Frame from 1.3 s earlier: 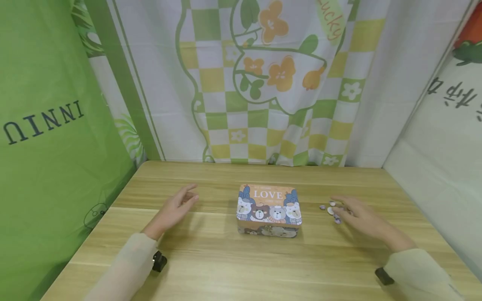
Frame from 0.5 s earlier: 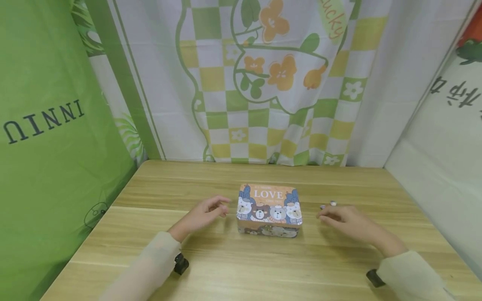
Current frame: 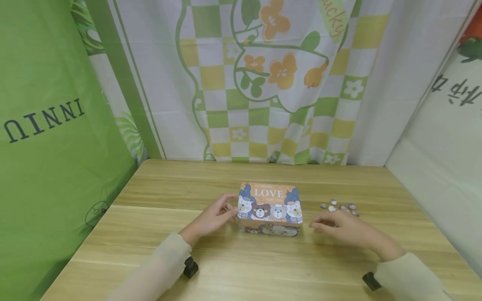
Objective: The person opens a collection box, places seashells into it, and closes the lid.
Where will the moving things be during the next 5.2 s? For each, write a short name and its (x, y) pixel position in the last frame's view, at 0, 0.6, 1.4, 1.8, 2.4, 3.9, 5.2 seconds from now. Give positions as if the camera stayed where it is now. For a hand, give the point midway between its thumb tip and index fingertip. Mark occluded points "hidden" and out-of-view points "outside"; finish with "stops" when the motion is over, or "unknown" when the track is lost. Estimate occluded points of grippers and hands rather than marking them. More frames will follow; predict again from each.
left hand: (242, 202) (244, 205) (244, 204) (244, 204) (244, 204) (244, 200) (243, 187)
right hand: (314, 224) (294, 238) (280, 237) (279, 238) (271, 235) (272, 223) (308, 191)

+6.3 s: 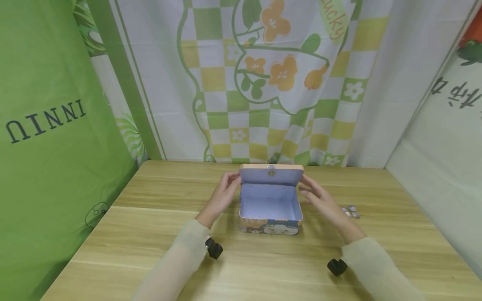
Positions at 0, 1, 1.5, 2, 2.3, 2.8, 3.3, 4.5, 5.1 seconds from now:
left hand: (244, 175) (246, 169) (247, 175) (247, 177) (248, 179) (248, 197) (248, 203) unknown
right hand: (304, 181) (297, 179) (297, 183) (297, 183) (298, 185) (300, 190) (310, 192) (322, 205) (322, 202)

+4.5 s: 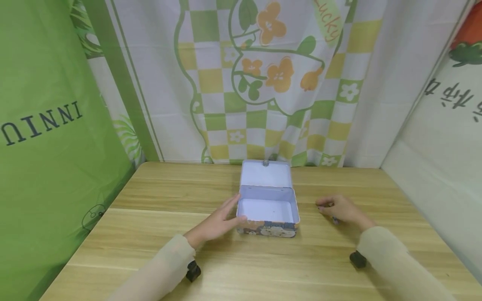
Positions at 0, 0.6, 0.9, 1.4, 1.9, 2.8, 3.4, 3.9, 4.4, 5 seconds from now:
small purple-gray seashell: (319, 207) (319, 203) (315, 195) (295, 192) (271, 193) (248, 204) hidden hidden hidden hidden
right hand: (319, 205) (319, 202) (315, 194) (298, 192) (274, 195) (251, 204) (252, 204) (270, 199) (296, 196) (322, 201)

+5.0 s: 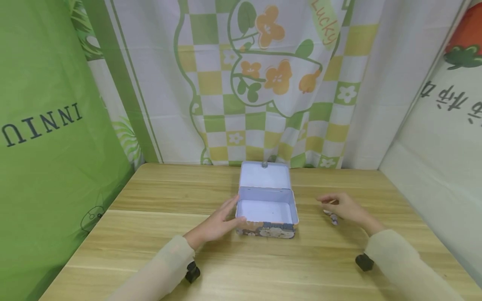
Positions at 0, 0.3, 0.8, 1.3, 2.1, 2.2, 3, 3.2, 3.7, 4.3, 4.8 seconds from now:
larger white seashell: (328, 212) (328, 212) (328, 211) (327, 210) (316, 197) (312, 197) (276, 194) (266, 195) (253, 199) (248, 203) (252, 204)
right hand: (321, 202) (324, 207) (326, 210) (326, 209) (315, 197) (311, 196) (276, 195) (267, 196) (253, 200) (248, 204) (250, 204)

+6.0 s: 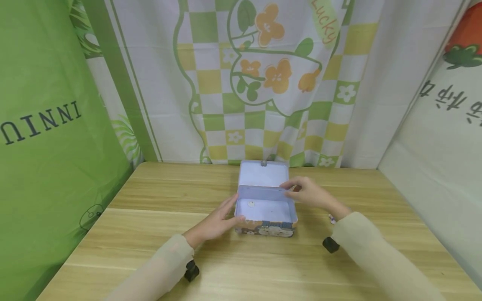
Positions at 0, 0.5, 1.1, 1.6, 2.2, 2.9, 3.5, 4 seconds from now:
small white and purple seashell: (328, 204) (328, 204) (328, 204) (328, 204) (328, 204) (328, 204) (326, 202) (316, 194)
right hand: (285, 191) (306, 194) (323, 197) (327, 202) (327, 203) (327, 203) (326, 202) (316, 193)

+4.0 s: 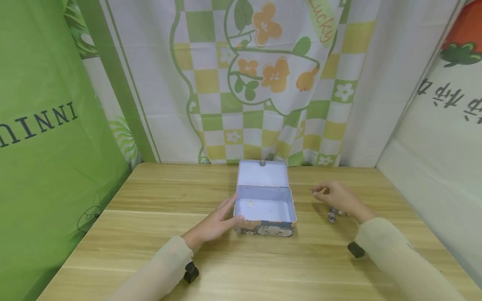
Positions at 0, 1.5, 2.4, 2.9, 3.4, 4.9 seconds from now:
small white and purple seashell: (315, 193) (265, 190) (262, 193) (257, 215) stops
right hand: (314, 192) (268, 191) (264, 195) (266, 195) (280, 193) (334, 209)

